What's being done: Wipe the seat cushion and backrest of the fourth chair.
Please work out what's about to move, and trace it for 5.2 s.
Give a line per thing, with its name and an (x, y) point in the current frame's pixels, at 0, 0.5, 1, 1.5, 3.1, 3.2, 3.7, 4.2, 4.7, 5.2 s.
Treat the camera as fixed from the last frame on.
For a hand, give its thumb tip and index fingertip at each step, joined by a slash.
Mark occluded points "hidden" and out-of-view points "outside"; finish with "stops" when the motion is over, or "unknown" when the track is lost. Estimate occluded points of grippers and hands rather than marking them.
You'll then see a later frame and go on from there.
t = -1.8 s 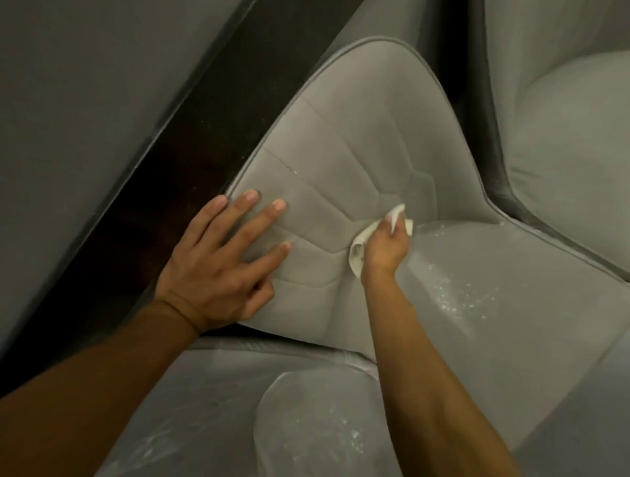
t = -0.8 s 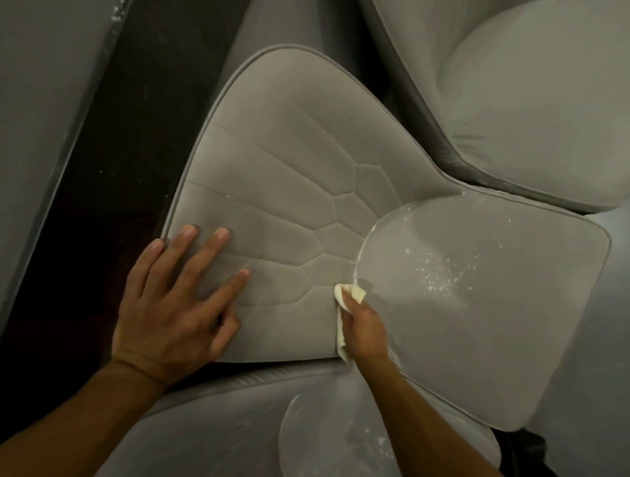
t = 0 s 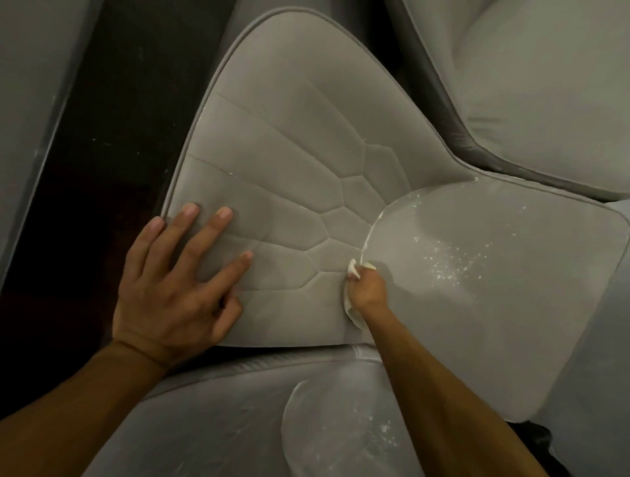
pale yellow cleaning cloth: (354, 279) (368, 227) (381, 191) (352, 285) (293, 404) (284, 434) outside outside outside outside
left hand: (232, 283)/(240, 249) (232, 280)/(240, 249) (234, 279)/(240, 245) (233, 279)/(238, 244) (195, 308)/(212, 266) (141, 373)/(164, 332) outside outside outside outside
right hand: (356, 274)/(354, 278) (373, 217)/(370, 215) (378, 189)/(390, 175) (343, 292)/(345, 279) (293, 401)/(293, 379) (284, 432)/(283, 408) outside/(160, 451) outside outside outside

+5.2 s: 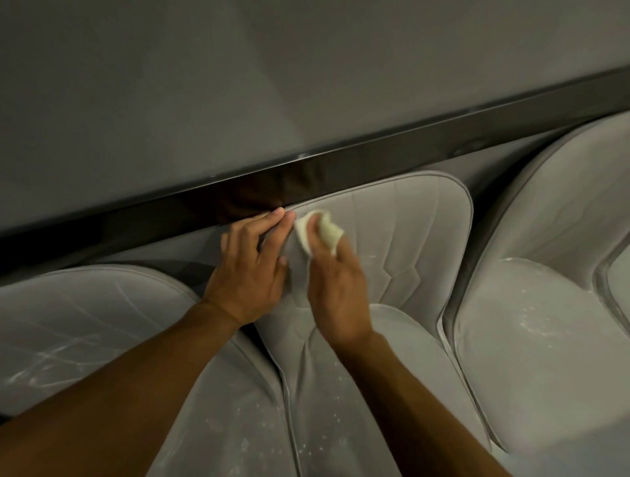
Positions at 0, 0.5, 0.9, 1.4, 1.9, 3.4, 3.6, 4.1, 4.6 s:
pale yellow cleaning cloth: (317, 231) (460, 216) (334, 293) (320, 304) (337, 267) (369, 269) (388, 262) (359, 287) (365, 285)
left hand: (285, 250)/(285, 212) (284, 251)/(285, 210) (282, 252)/(284, 210) (281, 252)/(284, 208) (283, 250)/(285, 208) (384, 231)/(421, 211) (388, 234)/(412, 216) (386, 242)/(409, 221) (388, 241)/(411, 221)
right hand: (309, 254)/(309, 218) (447, 223)/(469, 199) (325, 303)/(334, 279) (338, 293)/(338, 294) (341, 260)/(338, 260) (386, 262)/(381, 261) (400, 256)/(409, 253) (375, 280)/(382, 281) (385, 286)/(393, 286)

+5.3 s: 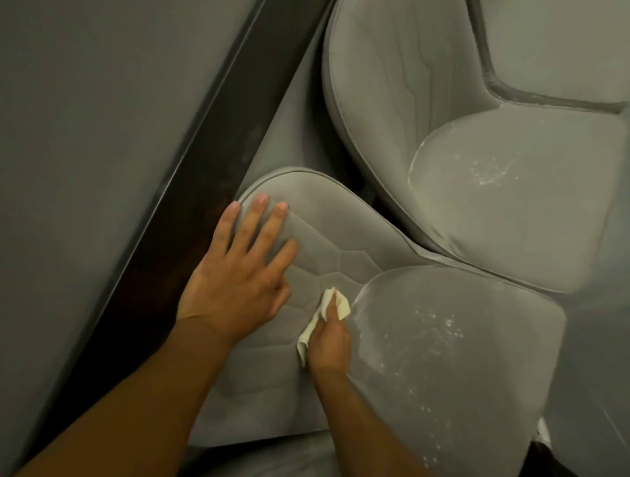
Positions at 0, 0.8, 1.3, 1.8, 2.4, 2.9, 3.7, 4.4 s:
pale yellow cleaning cloth: (323, 315) (336, 318) (321, 310) (343, 298) (349, 283) (348, 288) (339, 390) (349, 410)
right hand: (312, 297)/(314, 292) (342, 312)/(345, 300) (317, 317)/(322, 287) (352, 292)/(356, 290) (350, 277)/(358, 266) (366, 277)/(359, 282) (339, 370)/(336, 373) (339, 384)/(336, 371)

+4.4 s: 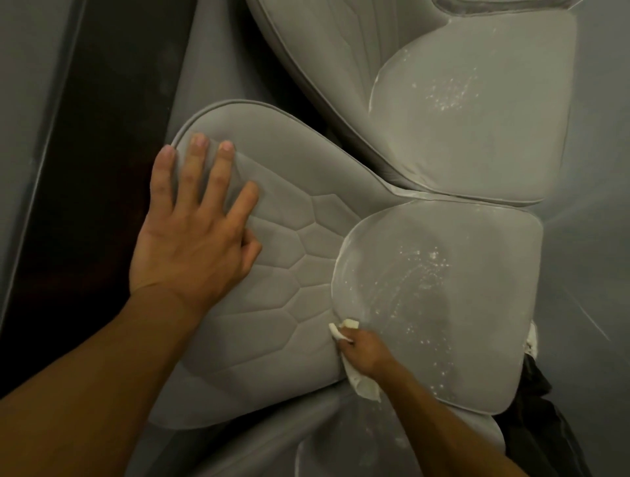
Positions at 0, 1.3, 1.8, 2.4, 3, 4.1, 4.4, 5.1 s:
pale yellow cleaning cloth: (352, 360) (321, 299) (328, 311) (313, 290) (281, 320) (353, 348) (312, 315) (309, 237)
left hand: (256, 231)/(247, 176) (255, 229)/(246, 176) (259, 228)/(251, 169) (261, 227)/(255, 164) (264, 228)/(255, 163) (259, 227)/(250, 167) (263, 228)/(253, 166) (264, 227)/(256, 162)
right hand: (337, 338)/(332, 327) (321, 289)/(319, 283) (327, 299)/(324, 286) (310, 288)/(308, 269) (278, 330)/(267, 303) (338, 339)/(346, 329) (300, 331)/(302, 306) (293, 252)/(303, 227)

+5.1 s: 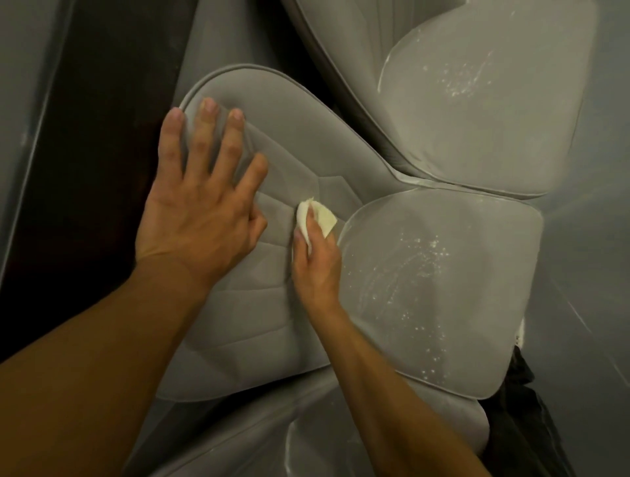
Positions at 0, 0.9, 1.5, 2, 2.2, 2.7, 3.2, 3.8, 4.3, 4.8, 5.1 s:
pale yellow cleaning cloth: (314, 218) (334, 213) (327, 239) (332, 221) (310, 280) (336, 316) (319, 288) (320, 236) (340, 315) (337, 328) (307, 301)
right hand: (297, 233)/(308, 208) (349, 198)/(348, 197) (335, 222)/(337, 222) (334, 207)/(341, 196) (308, 288)/(303, 263) (333, 310)/(332, 292) (314, 292)/(309, 272) (317, 234)/(321, 217) (330, 300)/(335, 301) (329, 314)/(327, 306) (302, 318)/(291, 292)

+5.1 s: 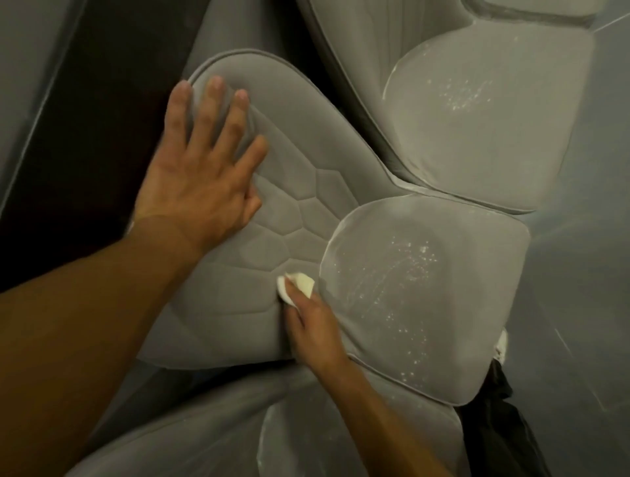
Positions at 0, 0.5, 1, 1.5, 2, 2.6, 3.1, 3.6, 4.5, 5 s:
pale yellow cleaning cloth: (294, 289) (293, 320) (252, 467) outside outside outside outside outside outside outside
left hand: (265, 187)/(268, 121) (233, 216)/(232, 168) outside outside outside outside outside outside outside outside
right hand: (287, 304)/(280, 280) (290, 325)/(284, 295) outside/(245, 439) outside outside outside outside outside outside outside

